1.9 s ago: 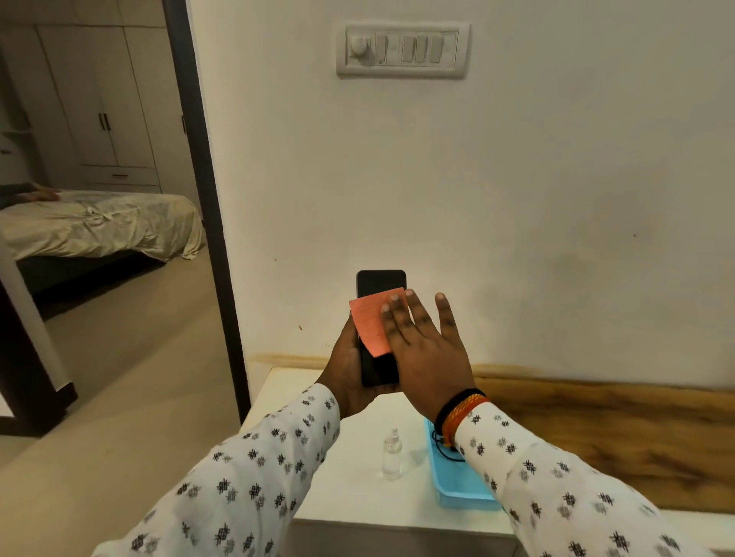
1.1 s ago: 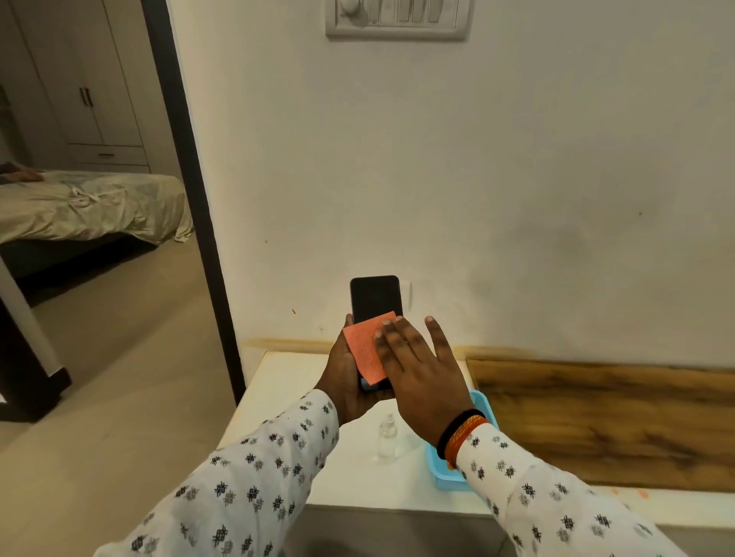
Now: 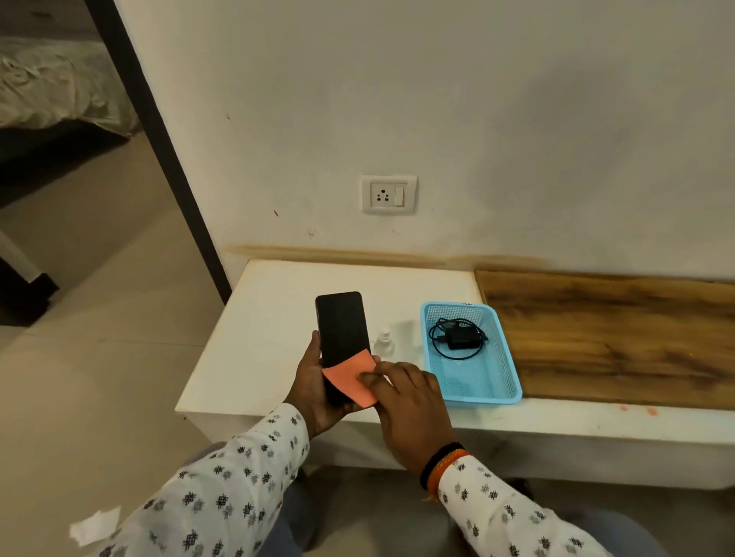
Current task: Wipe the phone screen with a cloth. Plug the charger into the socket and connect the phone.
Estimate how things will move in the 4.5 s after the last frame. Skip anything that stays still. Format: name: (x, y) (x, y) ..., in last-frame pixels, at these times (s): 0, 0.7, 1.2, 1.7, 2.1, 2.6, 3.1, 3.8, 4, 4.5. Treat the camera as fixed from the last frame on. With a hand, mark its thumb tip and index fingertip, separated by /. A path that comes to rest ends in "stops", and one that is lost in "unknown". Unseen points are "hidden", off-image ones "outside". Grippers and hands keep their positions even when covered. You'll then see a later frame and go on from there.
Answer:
black smartphone: (346, 347) (325, 365) (324, 365) (324, 366) (325, 369) (321, 365) (312, 359) stops
orange cleaning cloth: (353, 378) (387, 399) stops
left hand: (320, 332)/(368, 348) (300, 352)/(349, 368) (300, 354)/(346, 369) (299, 353)/(346, 369) (305, 354)/(343, 369) (307, 356)/(315, 360) (285, 354)/(291, 363) (286, 367)/(288, 376) (308, 361)/(297, 357) (364, 351)/(361, 341)
right hand: (374, 400)/(365, 374) (397, 405)/(397, 396) (400, 397)/(403, 387) (405, 402)/(407, 390) (394, 409)/(406, 387) (379, 422)/(388, 395) (377, 425)/(386, 396) (377, 428)/(384, 396) (378, 428)/(385, 396) (383, 384)/(383, 376)

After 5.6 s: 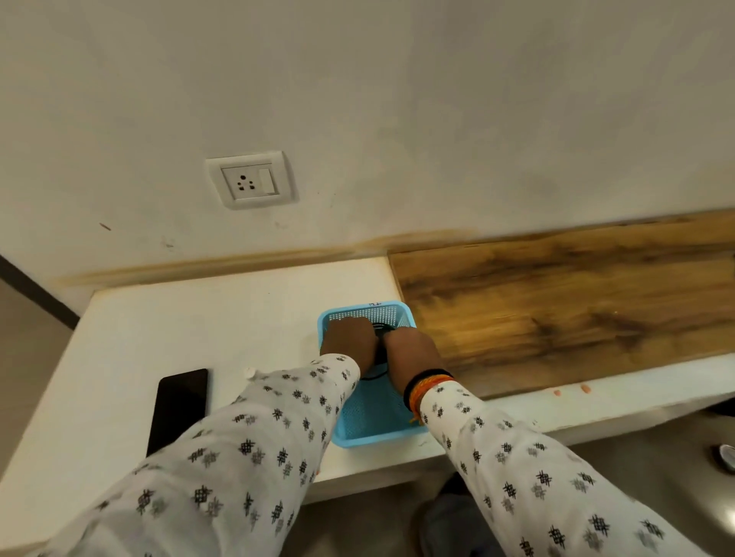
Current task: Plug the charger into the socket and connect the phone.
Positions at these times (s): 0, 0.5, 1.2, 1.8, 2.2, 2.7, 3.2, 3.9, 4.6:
black charger with cable: (381, 342) (387, 335) (322, 261) (213, 242) (191, 271) (181, 293) (199, 296) (214, 277) (220, 294)
left hand: (369, 337)/(364, 345) (378, 336)/(368, 328) (311, 264)/(315, 235) (91, 236)/(121, 247) (79, 257)/(93, 282) (61, 262)/(90, 285) (140, 258)/(137, 273) (124, 256)/(138, 274) (30, 232)/(12, 257)
right hand: (392, 347)/(385, 344) (384, 359)/(389, 354) (331, 261)/(333, 241) (241, 244)/(242, 227) (221, 279)/(221, 251) (187, 311)/(184, 272) (214, 304)/(217, 259) (225, 256)/(258, 246) (228, 311)/(252, 269)

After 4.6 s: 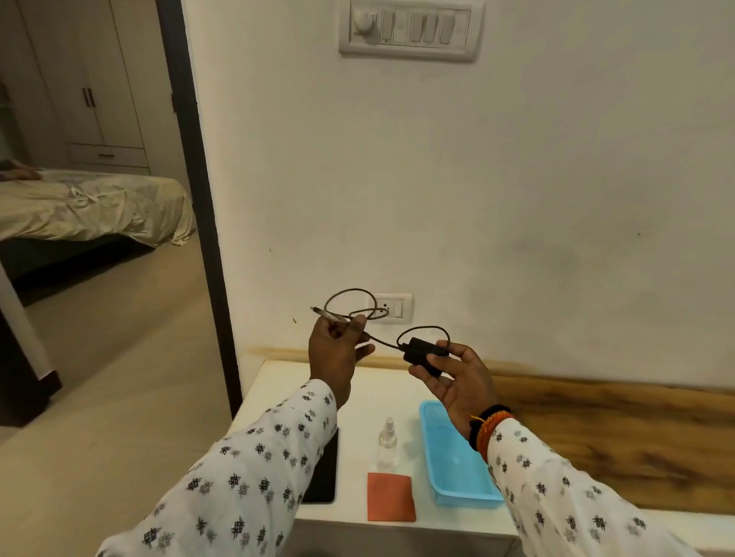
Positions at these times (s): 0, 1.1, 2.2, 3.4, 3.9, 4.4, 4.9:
black charger with cable: (425, 355) (473, 351) (392, 326) (383, 320) (382, 313) stops
left hand: (361, 318)/(349, 326) (326, 327)/(319, 334) (331, 352)/(328, 358) (333, 363)/(332, 370) (333, 367)/(331, 372) (330, 363)/(333, 366) (326, 369)/(334, 375)
right hand: (426, 363)/(435, 348) (460, 347)/(462, 345) (389, 330)/(387, 338) (382, 328)/(379, 330) (386, 315)/(381, 324) (392, 317)/(389, 317) (388, 317)/(391, 314)

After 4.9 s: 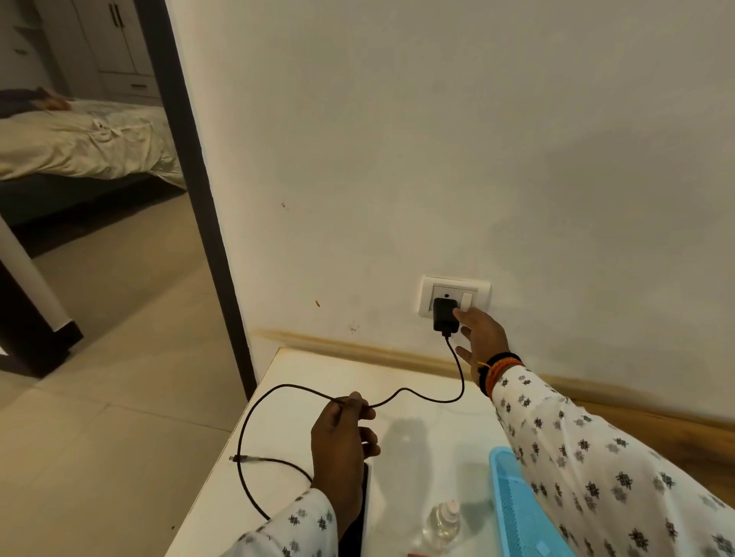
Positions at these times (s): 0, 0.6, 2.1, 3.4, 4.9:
black smartphone: (357, 517) (357, 517) (357, 517) (357, 517) (319, 431)
black charger with cable: (446, 316) (462, 340) (462, 348) (458, 338) (456, 339)
left hand: (355, 397)/(368, 410) (296, 409)/(322, 470) (330, 474)/(352, 495) (320, 515)/(323, 517) (325, 439)/(318, 461)
right hand: (452, 316)/(456, 310) (337, 433)/(342, 431) (380, 536)/outside (438, 470)/(424, 465) (459, 446)/(451, 452)

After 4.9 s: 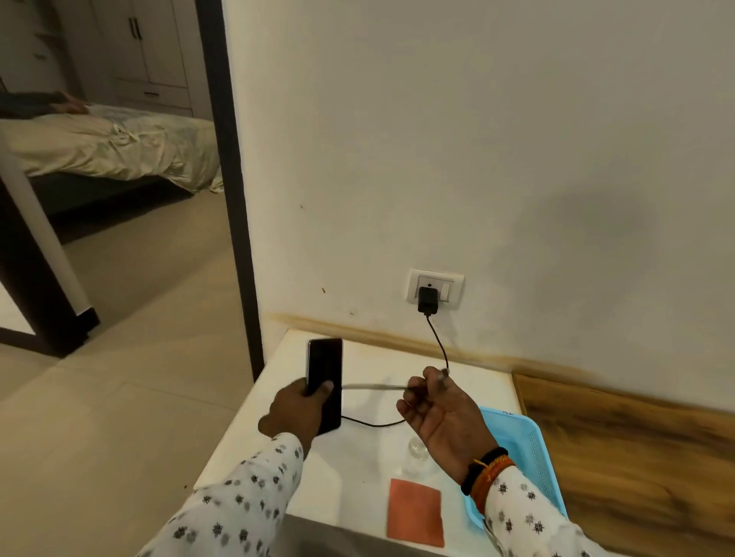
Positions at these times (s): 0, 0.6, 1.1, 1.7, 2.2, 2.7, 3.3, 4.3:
black smartphone: (324, 385) (318, 337) (332, 334) (332, 326) (348, 329) (344, 321) (316, 325) (334, 343)
left hand: (331, 381)/(325, 397) (321, 333)/(323, 332) (303, 321)/(331, 320) (316, 320)/(328, 314) (336, 327)/(346, 320) (334, 317)/(342, 310) (320, 324)/(315, 318) (340, 343)/(336, 337)
right hand: (427, 372)/(421, 376) (384, 364)/(375, 361) (377, 379)/(368, 378) (376, 378)/(370, 376) (388, 381)/(383, 381) (384, 373)/(381, 372) (426, 368)/(428, 357) (438, 322)/(436, 295)

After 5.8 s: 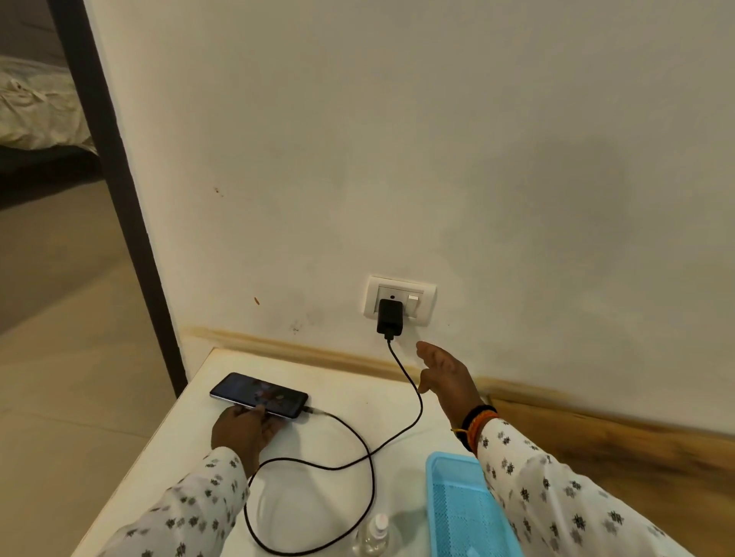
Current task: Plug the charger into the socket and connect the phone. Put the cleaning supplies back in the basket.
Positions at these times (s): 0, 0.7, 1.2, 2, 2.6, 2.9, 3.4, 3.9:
small clear spray bottle: (372, 537) (372, 537) (372, 537) (374, 546) (455, 482) (506, 499) (516, 505) (522, 541)
left hand: (261, 410)/(262, 404) (266, 410)/(270, 410) (303, 409)/(302, 395) outside/(370, 529) (449, 495)/(446, 461) (499, 512)/(489, 478) (503, 517)/(480, 468) outside
right hand: (420, 387)/(416, 348) (411, 391)/(409, 349) (394, 409)/(402, 349) outside/(378, 546) (465, 492)/(454, 468) (512, 510)/(499, 485) (503, 518)/(509, 485) outside

